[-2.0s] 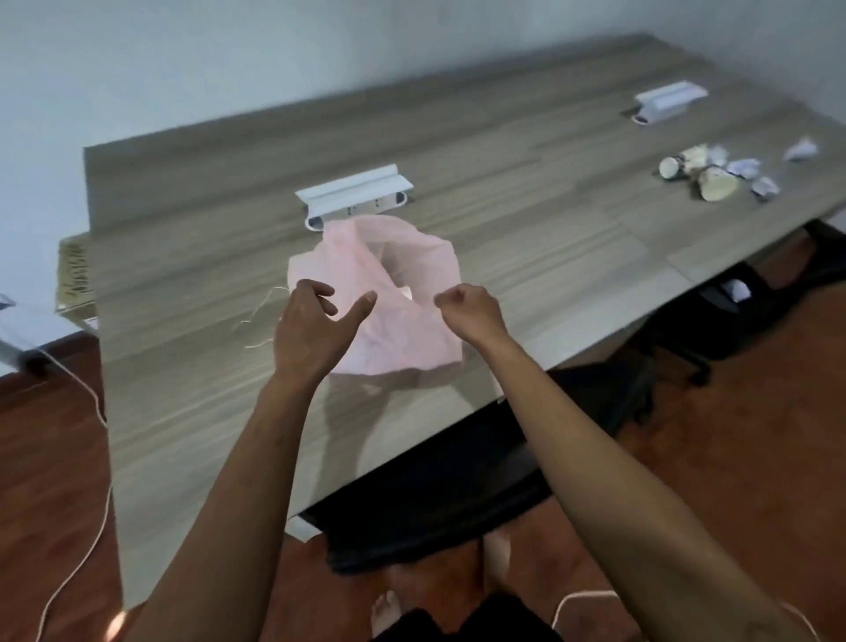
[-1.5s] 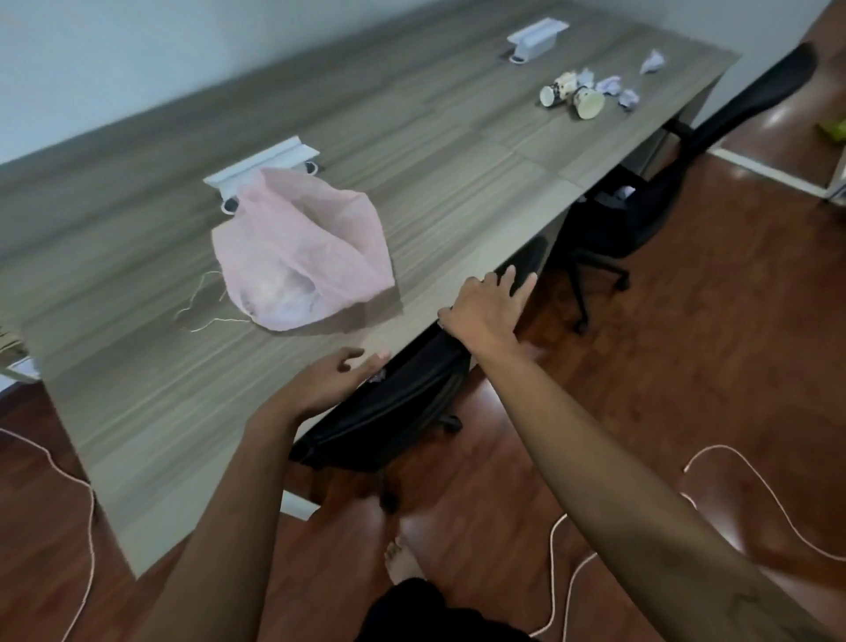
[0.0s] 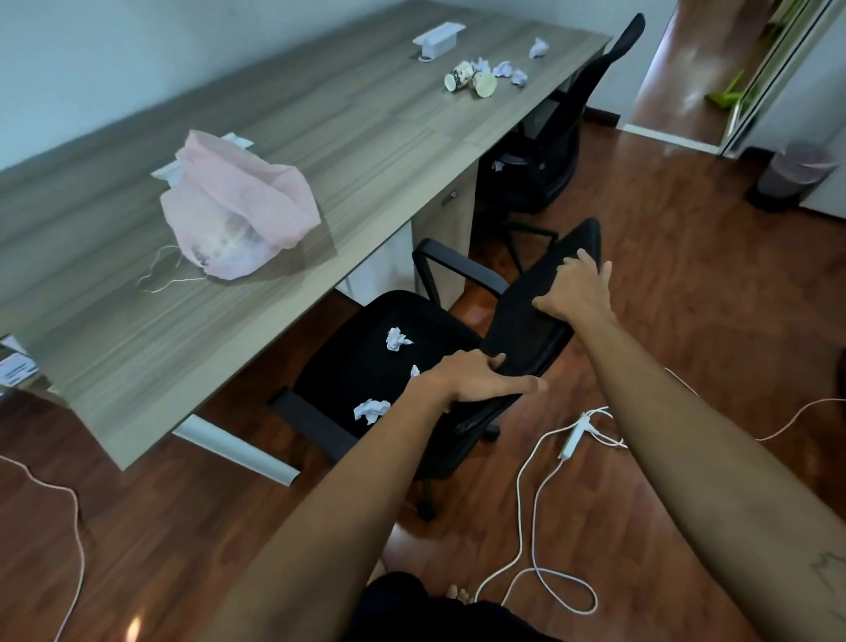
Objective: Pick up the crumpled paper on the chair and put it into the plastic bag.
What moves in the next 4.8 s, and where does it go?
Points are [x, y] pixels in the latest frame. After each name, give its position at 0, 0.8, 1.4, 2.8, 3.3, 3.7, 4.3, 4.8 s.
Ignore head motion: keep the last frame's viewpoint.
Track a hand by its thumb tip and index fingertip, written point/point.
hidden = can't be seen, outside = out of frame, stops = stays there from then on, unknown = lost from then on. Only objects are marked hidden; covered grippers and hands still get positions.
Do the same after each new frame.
pink plastic bag: [238, 206] [238, 206] [240, 210] [255, 237] [248, 234] [239, 223] [259, 225] [270, 232]
black mesh office chair: [443, 364] [461, 380] stops
crumpled white paper: [371, 410] [371, 410] [371, 410] [369, 415] [358, 334] [251, 233] hidden hidden
left hand: [549, 382]/[500, 360] [308, 216]/[300, 211] [212, 158]/[183, 152] [219, 231]/[224, 225] [204, 228]/[206, 220] [187, 209]/[179, 201] [250, 217]/[248, 217] [260, 235]/[259, 235]
right hand: [533, 301]/[561, 278] [338, 241]/[358, 219] [270, 238]/[278, 240] [358, 408]/[377, 407] [355, 330]/[361, 327] [247, 230]/[258, 226] [381, 331]/[393, 331] [400, 389]/[407, 383]

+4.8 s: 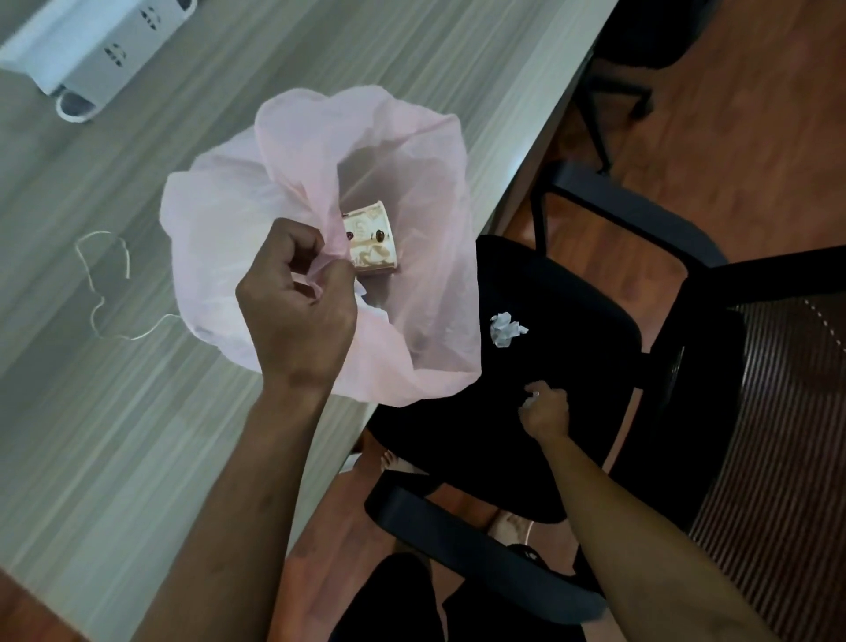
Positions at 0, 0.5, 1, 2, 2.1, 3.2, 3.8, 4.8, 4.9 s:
pink plastic bag: [341, 245] [307, 237] [294, 240] [336, 257] [332, 254] [332, 234] [315, 234] stops
black mesh office chair: [628, 397] [628, 397] [628, 397] [628, 397] [628, 397] [628, 397] [628, 397] [599, 382] [589, 379]
crumpled white paper: [533, 394] [542, 288] [308, 190] [308, 190] [308, 190] hidden hidden hidden hidden
crumpled white paper: [506, 330] [506, 330] [504, 336] [498, 350] [493, 348] [302, 202] hidden hidden hidden
left hand: [324, 262]/[326, 267] [192, 241]/[188, 238] [148, 204]/[143, 202] [285, 249]/[288, 251] [278, 245]/[281, 248] [249, 176]/[170, 155] outside/[549, 294] outside outside
right hand: [526, 406]/[528, 392] [534, 292]/[561, 283] [311, 209]/[311, 172] [498, 349]/[501, 341] [497, 346]/[499, 339] [425, 184]/[411, 185] outside/[816, 292] outside outside

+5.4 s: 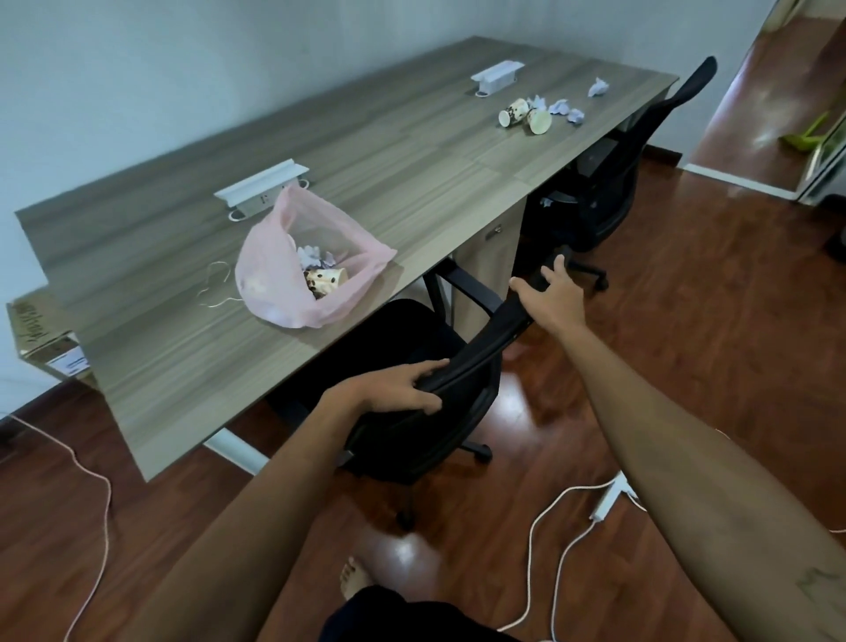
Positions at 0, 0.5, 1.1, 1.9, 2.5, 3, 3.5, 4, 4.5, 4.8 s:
pink plastic bag: [307, 259] [307, 259] [307, 259] [312, 264] [321, 235] [412, 155] [487, 143] [485, 115] [494, 119] [493, 118]
black mesh office chair: [430, 377] [401, 361] [381, 348] [394, 359] [394, 359] [394, 359] hidden hidden hidden hidden
left hand: [442, 412]/[451, 362] [403, 320]/[378, 324] [377, 287]/[354, 304] [310, 208]/[291, 199] [271, 152]/[269, 161] [357, 101]/[351, 112] [453, 77]/[446, 87] [466, 48]/[461, 57] [487, 60]/[479, 62] [493, 69]/[481, 66]
right hand: [512, 278]/[547, 264] [441, 265]/[478, 243] [408, 238]/[445, 223] [355, 236]/[381, 237] [379, 204]/[384, 207] [479, 123]/[487, 115] [548, 109]/[553, 105] [532, 100]/[532, 99] [539, 100]/[556, 109] [533, 107]/[545, 120]

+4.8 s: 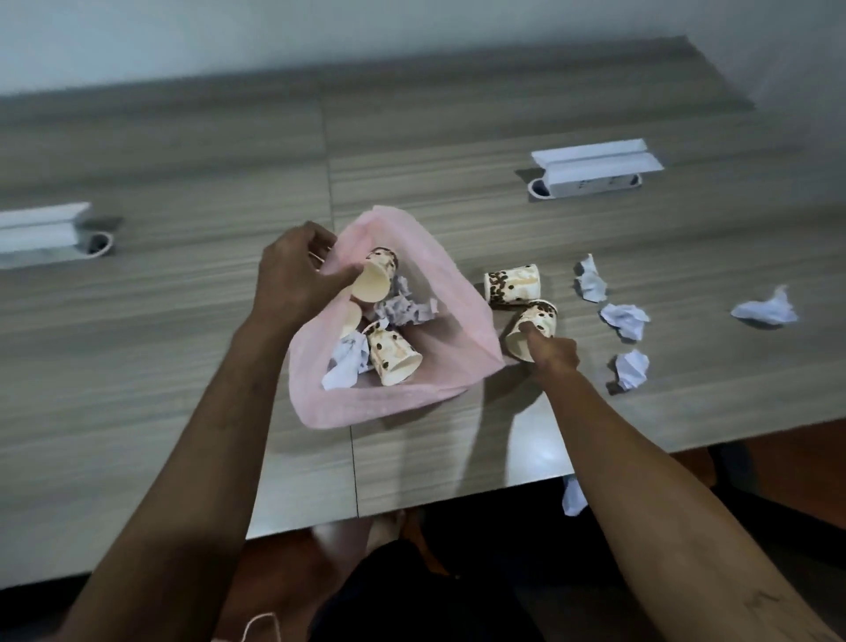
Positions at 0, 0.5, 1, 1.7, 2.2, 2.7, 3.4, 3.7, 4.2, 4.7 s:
pink plastic bag: [390, 324] [374, 308] [384, 296] [398, 273] [394, 280] [414, 289] [525, 310] [524, 316] [508, 314] [512, 301]
patterned paper cup: [531, 330] [394, 296] hidden hidden hidden hidden hidden hidden hidden hidden
patterned paper cup: [513, 285] [513, 285] [513, 285] [482, 229] [490, 266] [447, 299] [529, 340] stops
crumpled white paper: [631, 368] [631, 368] [631, 368] [631, 368] [631, 368] [631, 368] [628, 366] [624, 365] [585, 328] [500, 329]
left hand: [359, 268]/[336, 248] [308, 223]/[305, 220] [348, 205]/[345, 202] [361, 197]/[359, 191] [354, 201]/[354, 196] [419, 198]/[416, 197] [539, 212]/[528, 203] [529, 259]/[514, 234] [487, 238]/[485, 235] [517, 223]/[516, 220]
right hand: [522, 323]/[550, 347] [395, 289]/[421, 280] [444, 246]/[442, 258] [477, 248]/[471, 216] [465, 271]/[490, 259] [441, 291]/[465, 291] [641, 354]/[674, 349] [610, 372]/[636, 361] [587, 334]/[595, 328] [550, 300]/[559, 293]

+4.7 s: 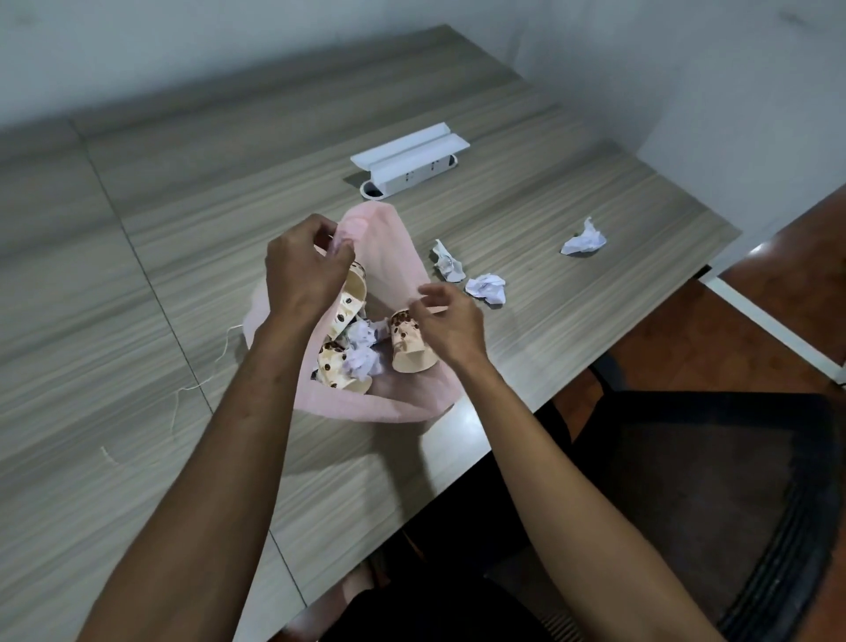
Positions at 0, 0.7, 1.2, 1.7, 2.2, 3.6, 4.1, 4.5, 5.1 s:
pink plastic bag: [370, 324] [372, 325] [371, 322] [373, 318] [374, 324] [390, 319] [456, 290] [480, 272] [483, 282]
crumpled white paper: [486, 287] [475, 294] [446, 302] [380, 305] [380, 305] hidden hidden hidden hidden
crumpled white paper: [584, 240] [584, 240] [584, 240] [584, 240] [584, 240] [584, 240] [584, 240] [579, 239] [579, 275]
left hand: [349, 241]/[347, 238] [361, 220]/[356, 223] [334, 222]/[335, 221] [346, 224]/[347, 222] [368, 213]/[364, 213] [394, 202]/[393, 201] [480, 146]/[479, 150] [520, 153]/[518, 154] [523, 179]/[524, 176]
right hand: [412, 302]/[418, 292] [469, 305]/[470, 294] [437, 300]/[450, 300] [415, 289]/[411, 274] [446, 264]/[448, 252] [475, 297]/[474, 298] [561, 271]/[565, 265] [573, 252]/[586, 229] [573, 276]/[585, 264]

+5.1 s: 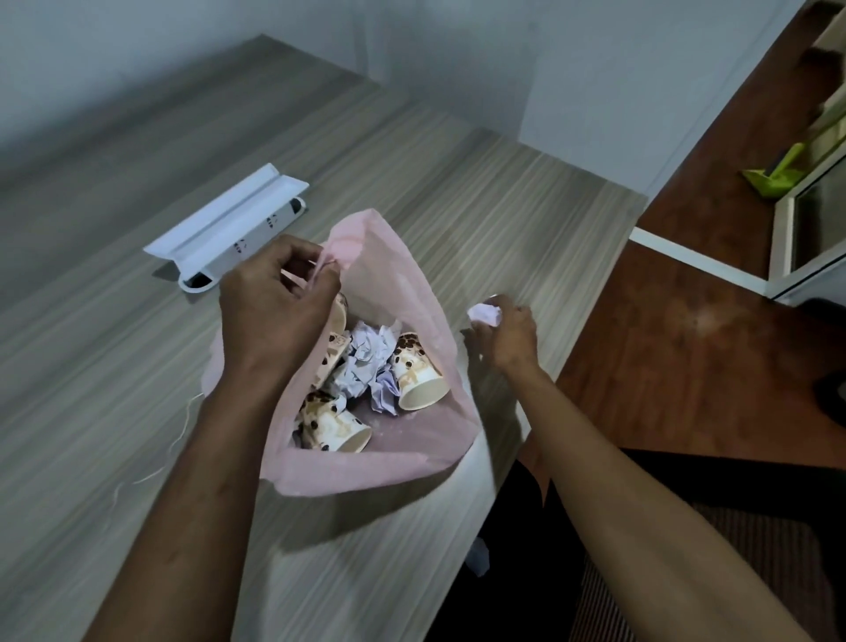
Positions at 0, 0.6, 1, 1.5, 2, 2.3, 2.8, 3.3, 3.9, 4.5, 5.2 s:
pink plastic bag: [368, 364] [349, 374] [353, 368] [334, 354] [334, 354] [334, 354] [334, 354] [334, 354] [334, 354] [334, 354] [349, 366]
black mesh office chair: [648, 556] [648, 556] [648, 556] [648, 556] [531, 556] [542, 562] [553, 592] outside outside [683, 593] [683, 593]
crumpled white paper: [485, 314] [363, 373] hidden hidden hidden hidden hidden hidden hidden hidden hidden
left hand: [333, 262]/[332, 256] [264, 308]/[253, 297] [314, 374]/[263, 307] outside/[450, 514] unknown
right hand: [475, 325]/[485, 304] [340, 393]/[381, 352] [420, 453]/[434, 416] [632, 559]/[640, 527] outside outside outside outside outside outside/[786, 625] [424, 460]/[424, 453]

